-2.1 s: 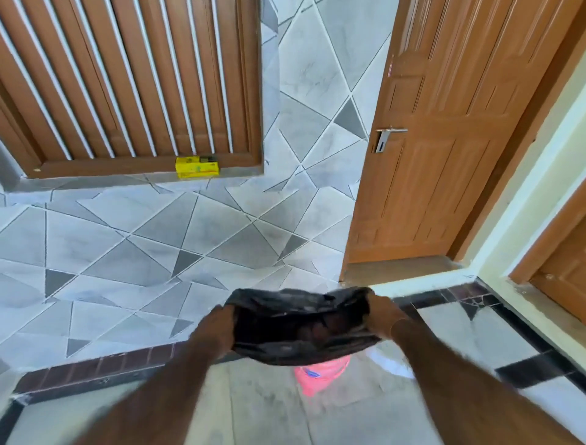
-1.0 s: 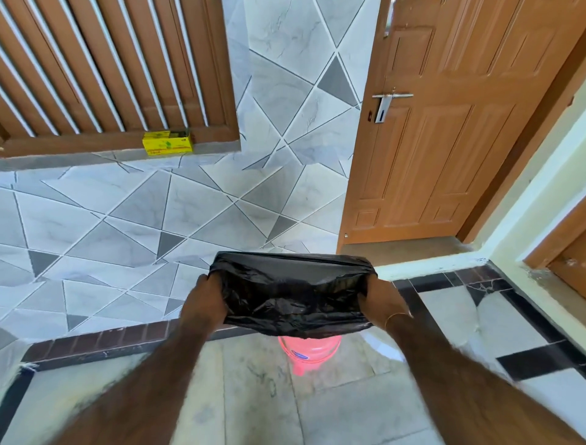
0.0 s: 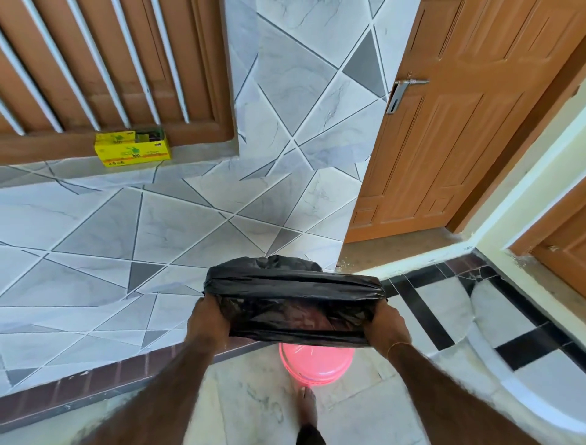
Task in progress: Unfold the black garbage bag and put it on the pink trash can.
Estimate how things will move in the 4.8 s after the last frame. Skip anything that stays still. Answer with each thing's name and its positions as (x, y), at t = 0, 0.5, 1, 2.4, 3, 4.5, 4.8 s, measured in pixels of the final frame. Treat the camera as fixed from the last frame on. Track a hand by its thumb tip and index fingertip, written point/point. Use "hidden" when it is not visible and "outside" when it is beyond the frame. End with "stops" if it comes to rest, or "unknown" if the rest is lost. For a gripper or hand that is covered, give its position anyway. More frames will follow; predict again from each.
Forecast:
black garbage bag: (293, 303) (267, 292) (281, 325) (319, 327) (320, 334) (319, 335) (319, 339)
left hand: (227, 310)/(217, 304) (201, 302)/(193, 290) (210, 336)/(206, 318) (299, 324)/(296, 306) (295, 322)/(291, 305) (290, 338)/(291, 315) (288, 350)/(286, 321)
right hand: (371, 319)/(373, 310) (331, 309)/(341, 295) (343, 335)/(355, 318) (348, 330)/(352, 328) (355, 329)/(361, 332) (355, 361)/(356, 352) (347, 370)/(357, 353)

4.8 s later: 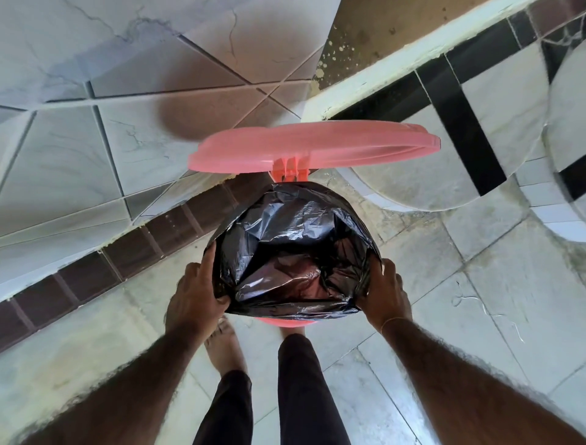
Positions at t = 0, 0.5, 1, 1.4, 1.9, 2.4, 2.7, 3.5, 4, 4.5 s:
left hand: (230, 297)/(212, 240) (239, 303)/(209, 251) (211, 285)/(213, 250) (254, 236)/(254, 231) (280, 217)/(272, 185) (280, 189)/(277, 190) (245, 201)/(242, 227) (237, 286)/(227, 286) (285, 320)/(276, 320) (258, 281)/(266, 257)
right hand: (352, 296)/(368, 259) (340, 308)/(365, 272) (355, 292)/(356, 276) (356, 238)/(352, 237) (330, 216)/(349, 183) (346, 186)/(338, 208) (363, 198)/(352, 221) (371, 290)/(342, 298) (308, 211)/(306, 209) (315, 275)/(314, 258)

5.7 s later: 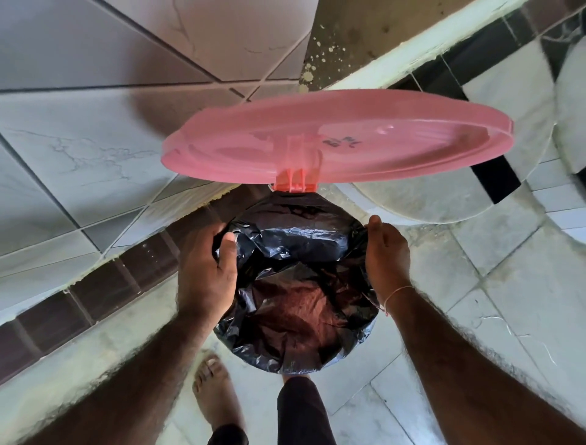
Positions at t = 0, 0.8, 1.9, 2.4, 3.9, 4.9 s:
left hand: (227, 235)/(226, 230) (241, 236)/(228, 225) (275, 238)/(272, 224) (243, 240)/(273, 195) (216, 310)/(223, 316) (278, 355)/(262, 353)
right hand: (378, 216)/(368, 243) (359, 212)/(348, 234) (318, 237)/(312, 227) (348, 226)/(343, 199) (380, 313)/(348, 317) (277, 303)/(283, 275)

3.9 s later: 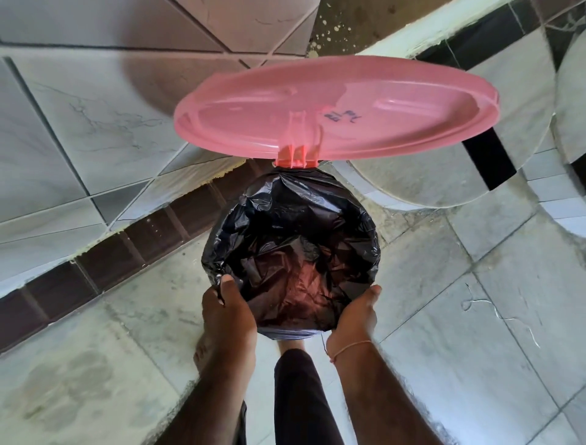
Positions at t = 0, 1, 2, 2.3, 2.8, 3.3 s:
left hand: (220, 276)/(226, 284) (277, 321)/(262, 320) (273, 274)/(282, 245) (259, 282)/(264, 274) (270, 204)/(279, 199) (249, 277)/(251, 262)
right hand: (374, 286)/(344, 290) (277, 277)/(283, 252) (294, 263)/(298, 246) (312, 286)/(307, 261) (321, 208)/(308, 207) (328, 289)/(321, 271)

